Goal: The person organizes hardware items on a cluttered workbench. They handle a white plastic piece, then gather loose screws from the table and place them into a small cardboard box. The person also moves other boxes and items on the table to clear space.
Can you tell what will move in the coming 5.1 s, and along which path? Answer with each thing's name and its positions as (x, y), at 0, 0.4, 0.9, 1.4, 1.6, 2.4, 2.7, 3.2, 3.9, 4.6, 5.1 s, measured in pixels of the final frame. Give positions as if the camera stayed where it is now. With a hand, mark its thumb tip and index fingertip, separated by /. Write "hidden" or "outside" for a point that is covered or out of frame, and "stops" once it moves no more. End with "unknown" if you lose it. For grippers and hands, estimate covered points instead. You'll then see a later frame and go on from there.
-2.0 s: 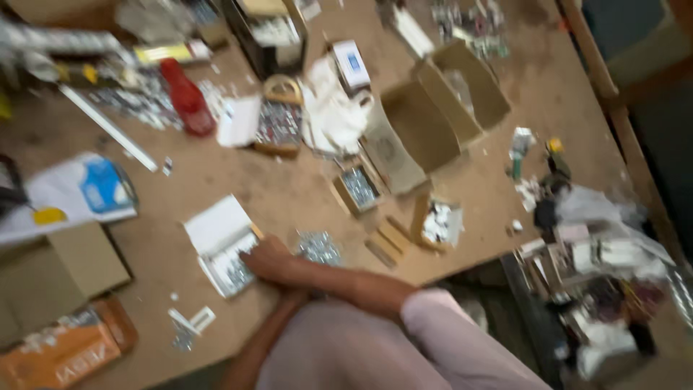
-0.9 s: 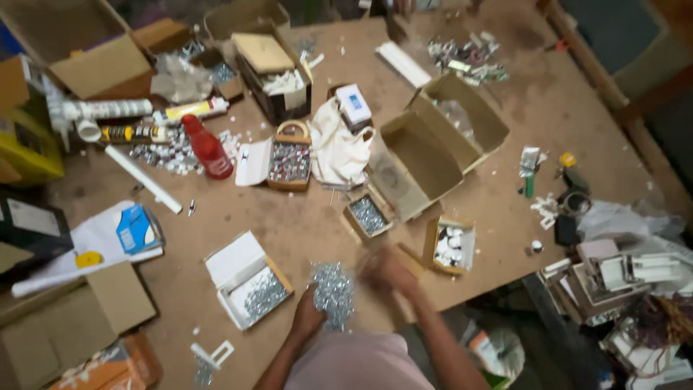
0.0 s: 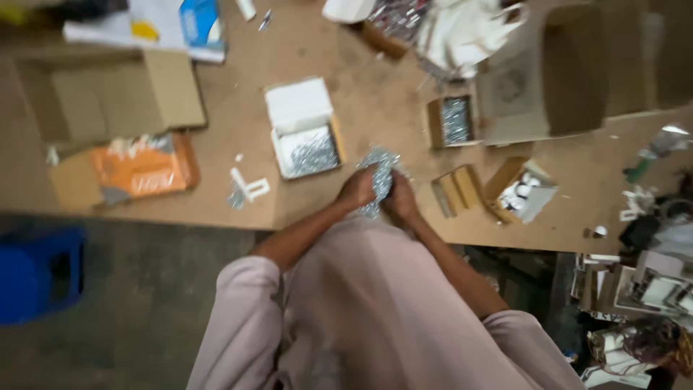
bunch of loose silver screws: (380, 182) (383, 184) (382, 184) (358, 166) (320, 153) (374, 189) (376, 180) (370, 180) (377, 179) (378, 179) (340, 162)
left hand: (373, 189)/(377, 163) (372, 197)/(381, 172) (371, 197)/(379, 168) (351, 179)/(348, 148) (316, 166)/(310, 139) (353, 204)/(352, 185) (375, 207)/(380, 186) (346, 193)/(345, 167) (360, 200)/(365, 165) (373, 190)/(375, 166) (338, 176)/(333, 149)
right hand: (384, 198)/(383, 173) (386, 205)/(386, 177) (383, 203)/(384, 179) (366, 184)/(363, 152) (338, 166)/(324, 137) (374, 168)/(386, 143) (396, 201)/(390, 173) (390, 194)/(392, 162) (384, 199)/(397, 169) (380, 195)/(379, 176) (346, 175)/(343, 150)

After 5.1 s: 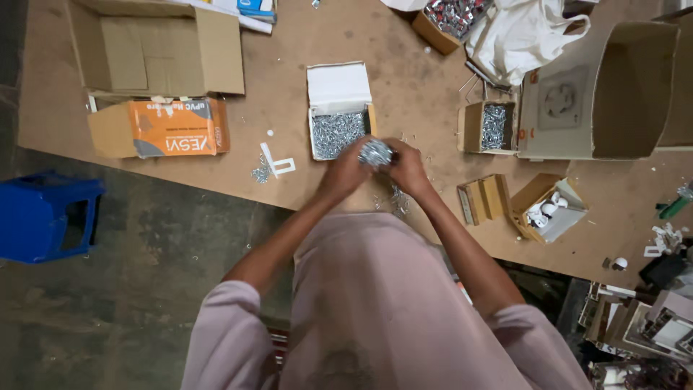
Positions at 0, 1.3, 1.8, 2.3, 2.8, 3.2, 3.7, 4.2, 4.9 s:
bunch of loose silver screws: (375, 153) (401, 162) (401, 162) (401, 162) (407, 164) (399, 159) stops
left hand: (371, 168)/(370, 140) (398, 181)/(387, 178) (380, 207)/(374, 207) (372, 195)/(368, 197) (398, 168)/(403, 160) (393, 177)/(397, 177) (396, 181)/(391, 177) (400, 179)/(395, 173) (398, 174)/(396, 175)
right hand: (378, 167)/(379, 141) (417, 185)/(417, 191) (403, 187)/(397, 192) (395, 208)/(389, 202) (435, 183)/(439, 173) (415, 172)/(415, 167) (417, 174)/(420, 173) (423, 185)/(418, 175) (445, 180)/(438, 166)

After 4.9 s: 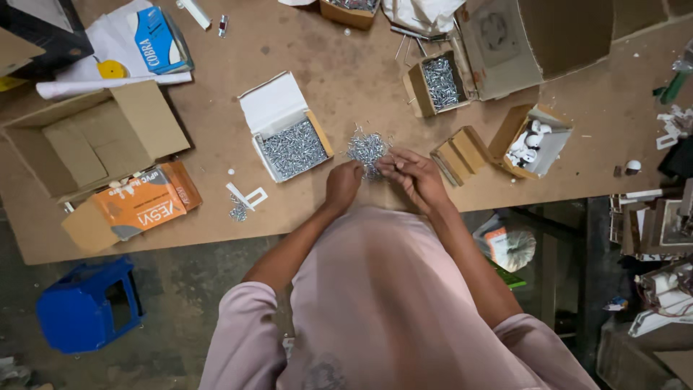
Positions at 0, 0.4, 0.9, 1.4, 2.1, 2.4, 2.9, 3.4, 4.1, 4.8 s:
left hand: (361, 170)/(361, 171) (373, 171)/(373, 172) (376, 178)/(367, 178) (372, 172)/(379, 164) (375, 179)/(375, 173) (387, 175)/(384, 173) (348, 177)/(345, 170) (360, 182)/(344, 142) (374, 164)/(377, 145) (279, 171)/(281, 148)
right hand: (402, 165)/(392, 152) (396, 164)/(387, 169) (383, 178)/(374, 174) (382, 167)/(376, 165) outside (561, 165)/(568, 153) (384, 184)/(395, 136) (385, 185)/(406, 144) (383, 169)/(384, 147) (357, 128)/(349, 107)

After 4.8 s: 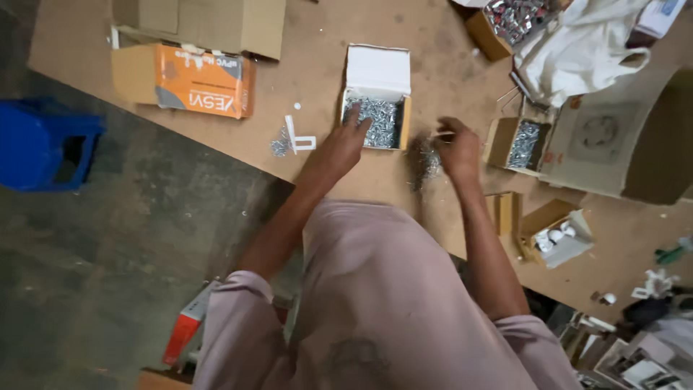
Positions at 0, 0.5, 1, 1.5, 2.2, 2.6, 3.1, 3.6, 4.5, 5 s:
bunch of loose silver screws: (428, 163) (425, 183) (422, 176) (424, 170) (422, 175) stops
left hand: (351, 140)/(365, 120) (411, 166)/(418, 144) (417, 184)/(422, 179) (424, 174)/(429, 160) (382, 186)/(385, 175) (397, 177)/(400, 172) (407, 164)/(412, 144) (415, 165)/(422, 160) (408, 173)/(418, 161) (414, 176)/(417, 167)
right hand: (437, 140)/(441, 117) (429, 193)/(438, 173) (422, 181)/(430, 165) (424, 178)/(428, 161) (430, 139)/(440, 128) (462, 166)/(460, 164) (467, 169)/(472, 153) (475, 177)/(478, 171) (422, 192)/(435, 170) (420, 181)/(426, 164)

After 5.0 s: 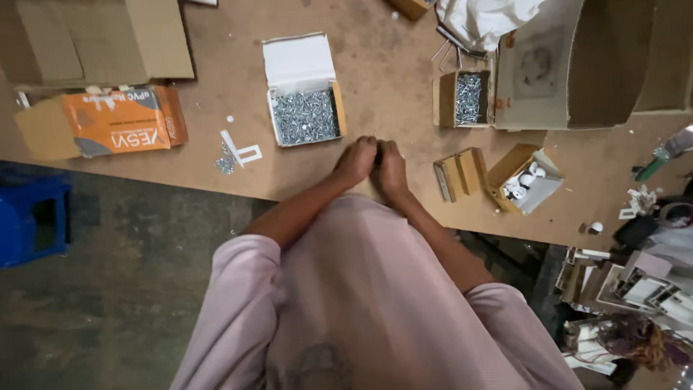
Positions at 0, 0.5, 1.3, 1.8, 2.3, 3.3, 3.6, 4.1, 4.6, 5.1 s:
bunch of loose silver screws: (377, 155) (377, 160) (365, 162) (370, 164) (375, 165) hidden hidden hidden hidden hidden
left hand: (371, 155)/(373, 146) (372, 158)/(380, 154) (346, 173)/(350, 151) (370, 162)/(374, 159) (370, 168)/(374, 166) (304, 127)/(295, 110) (296, 150)/(292, 143) (320, 161)/(317, 155) (338, 173)/(336, 165) (364, 168)/(365, 164)
right hand: (376, 159)/(378, 141) (377, 166)/(379, 152) (369, 149)/(367, 138) (383, 170)/(385, 147) (377, 169)/(375, 159) (354, 118)/(348, 103) (364, 159)/(363, 150) (363, 184)/(362, 182) (384, 165)/(381, 168) (410, 163)/(410, 157)

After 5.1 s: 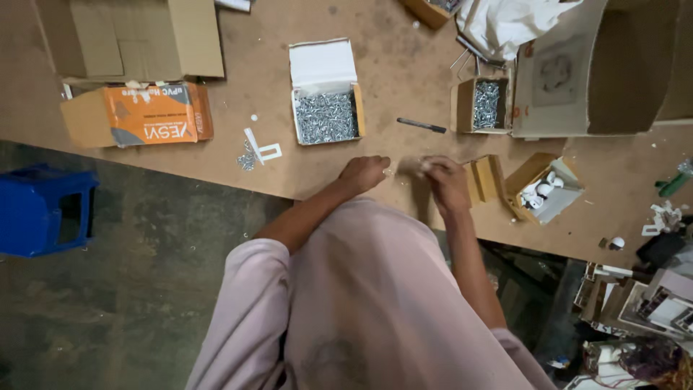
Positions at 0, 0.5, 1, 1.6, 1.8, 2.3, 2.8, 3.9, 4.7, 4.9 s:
small white-lidded cardboard box: (326, 103) (326, 103) (326, 103) (326, 103) (326, 103) (326, 103) (321, 111) (303, 90) (315, 75) (318, 75)
black pen: (421, 125) (421, 125) (412, 122) (434, 142) (420, 161) (364, 96) (329, 53) (336, 58) (344, 51) (336, 50)
left hand: (381, 173)/(381, 168) (374, 152)/(372, 151) (295, 133)/(286, 124) (389, 172)/(398, 156) (376, 171)/(377, 190) (269, 198)/(286, 203) (300, 78)/(298, 92) (284, 63)/(283, 70) (295, 55)/(295, 61) (300, 50)/(300, 57)
right hand: (427, 168)/(427, 162) (399, 142)/(389, 129) (415, 110)/(420, 105) (413, 149)/(407, 160) (406, 157)/(386, 172) (393, 40)/(379, 36) (317, 59)/(319, 69) (317, 60)/(317, 59) (325, 53)/(322, 53) (323, 49)/(322, 51)

